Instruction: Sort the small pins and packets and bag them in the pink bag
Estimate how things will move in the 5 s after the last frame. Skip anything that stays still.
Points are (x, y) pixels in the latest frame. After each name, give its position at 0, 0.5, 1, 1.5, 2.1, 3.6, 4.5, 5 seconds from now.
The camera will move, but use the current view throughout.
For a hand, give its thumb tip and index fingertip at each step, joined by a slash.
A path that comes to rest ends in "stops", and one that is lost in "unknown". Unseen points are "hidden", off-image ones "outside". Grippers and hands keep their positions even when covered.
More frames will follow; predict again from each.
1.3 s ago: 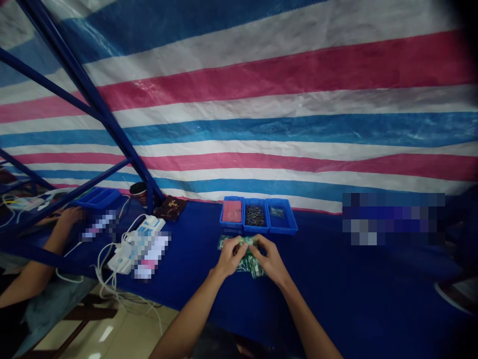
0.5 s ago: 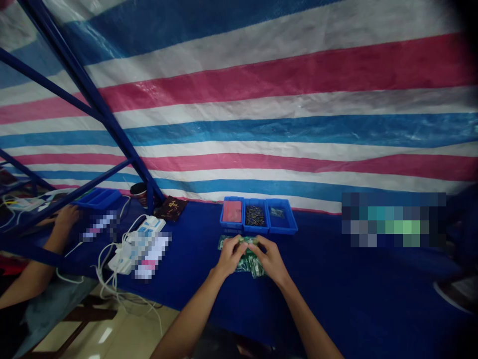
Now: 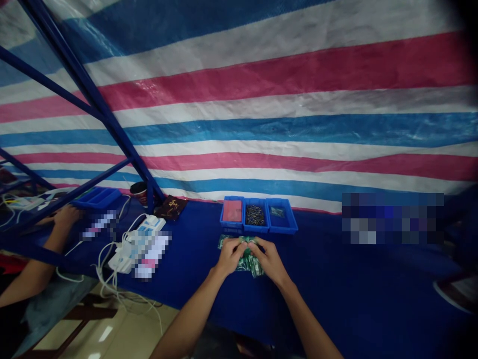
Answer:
right hand: (250, 243)/(251, 253) (249, 245)/(250, 254) (251, 243)/(252, 255) (253, 241)/(259, 255) (250, 243)/(250, 250) (251, 243)/(249, 241) (251, 241)/(252, 244) (251, 242)/(254, 247)

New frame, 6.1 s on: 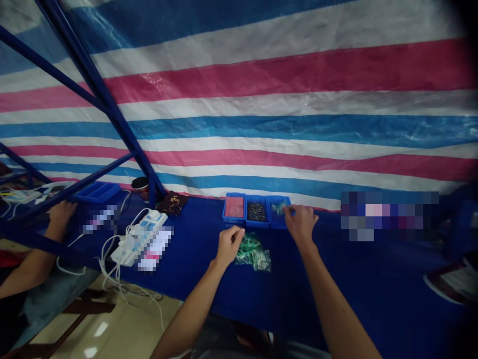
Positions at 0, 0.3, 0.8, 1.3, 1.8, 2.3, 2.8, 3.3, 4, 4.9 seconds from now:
small green plastic packet: (262, 261) (262, 261) (262, 261) (265, 253) (251, 232) (251, 230) (249, 230) (250, 231) (250, 233) (251, 237)
right hand: (285, 207)/(286, 211) (282, 209)/(284, 212) (267, 224)/(269, 226) (263, 249)/(267, 248) (251, 235)/(255, 237) (253, 233)/(258, 243) (251, 234)/(254, 244) (249, 238)/(251, 243) (248, 239)/(250, 247) (248, 241)/(256, 252)

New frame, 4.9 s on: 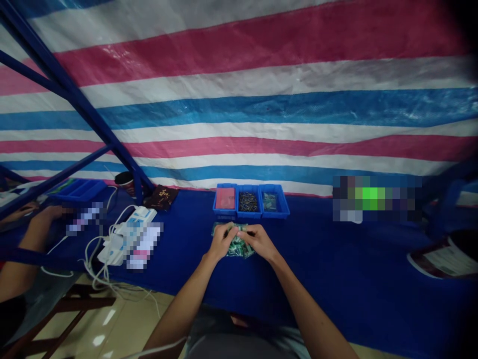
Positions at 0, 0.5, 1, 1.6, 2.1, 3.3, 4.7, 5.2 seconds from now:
small green plastic packet: (240, 229) (241, 229) (241, 223) (273, 198) (268, 197) stops
small green plastic packet: hidden hidden hidden hidden (238, 236) (240, 235) (238, 222) (237, 222)
left hand: (237, 227)/(233, 239) (238, 226)/(233, 239) (237, 225)/(234, 238) (225, 217)/(229, 222) (225, 217)/(230, 221) (232, 221)/(235, 225) (237, 226)/(231, 240) (237, 225)/(231, 240)
right hand: (238, 234)/(247, 244) (236, 235)/(239, 239) (240, 228)/(243, 233) (275, 202)/(275, 202) (273, 193)/(273, 194) (240, 232)/(249, 231) (240, 223)/(243, 234) (241, 221)/(247, 234)

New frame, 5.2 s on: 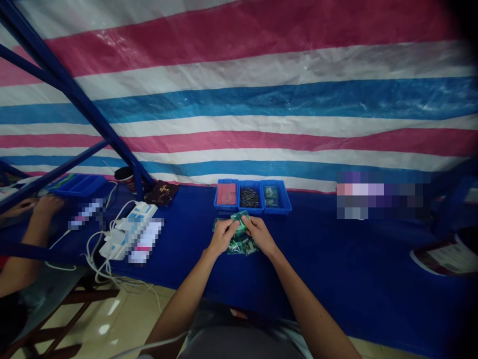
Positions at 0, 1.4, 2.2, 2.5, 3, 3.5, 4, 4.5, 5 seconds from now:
small green plastic packet: (238, 218) (237, 218) (238, 223) (238, 220) (239, 217) (273, 194) stops
small green plastic packet: hidden hidden hidden hidden hidden (249, 245) (249, 245) (249, 245) (252, 236)
left hand: (239, 222)/(232, 237) (238, 223)/(237, 239) (243, 227)/(236, 237) (237, 221)/(233, 233) (237, 221)/(233, 235) (236, 221)/(235, 235) (231, 218)/(233, 231) (232, 217)/(233, 230) (235, 219)/(238, 229)
right hand: (242, 218)/(248, 230) (242, 219)/(248, 233) (243, 219)/(252, 230) (241, 221)/(248, 229) (243, 219)/(245, 225) (280, 189)/(282, 190) (272, 192)/(275, 194) (249, 243)/(247, 232) (251, 235)/(257, 231)

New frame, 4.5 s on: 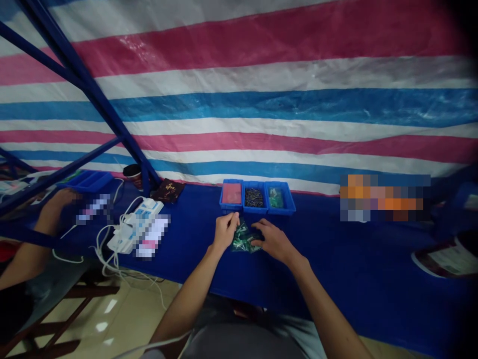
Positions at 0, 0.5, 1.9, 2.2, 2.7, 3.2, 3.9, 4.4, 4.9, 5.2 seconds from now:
small green plastic packet: (255, 242) (257, 233) (246, 218) (247, 218) (246, 219) (247, 218) (246, 222) (247, 218) stops
left hand: (238, 215)/(239, 228) (241, 217)/(243, 227) (244, 219)/(238, 230) (246, 220)/(240, 230) (245, 221)/(241, 234) (245, 221)/(240, 231) (244, 220)/(236, 232) (249, 223)/(247, 229) stops
right hand: (253, 241)/(252, 230) (256, 233)/(262, 229) (247, 220)/(252, 233) (248, 218)/(252, 233) (247, 220)/(250, 234) (247, 221)/(253, 236) (244, 226)/(246, 231) (247, 221)/(249, 232) (250, 223)/(251, 228) (250, 222)/(254, 229)

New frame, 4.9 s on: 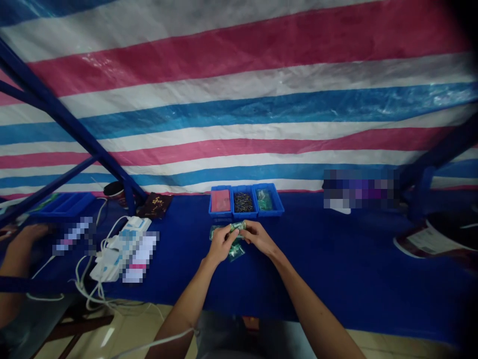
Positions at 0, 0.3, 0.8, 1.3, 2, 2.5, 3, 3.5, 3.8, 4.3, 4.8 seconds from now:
small green plastic packet: (238, 227) (238, 225) (234, 225) (246, 216) (263, 197) stops
small green plastic packet: (236, 251) (236, 251) (236, 251) (236, 251) (236, 251) (236, 251) (236, 251) (232, 238) (232, 228) stops
left hand: (237, 229)/(236, 237) (238, 230)/(236, 237) (235, 228)/(229, 236) (233, 226)/(231, 237) (233, 226)/(232, 236) (231, 224)/(230, 235) (215, 218)/(221, 226) (220, 221)/(225, 230) (229, 224)/(227, 232) (236, 228)/(235, 237) (232, 225)/(230, 239)
right hand: (239, 229)/(242, 234) (239, 229)/(244, 234) (237, 228)/(242, 238) (254, 215)/(252, 218) (267, 192)/(269, 191) (263, 192)/(261, 195) (234, 237)/(240, 236) (234, 245)/(238, 240) (232, 228)/(237, 226) (239, 222)/(244, 233) (235, 225)/(239, 239)

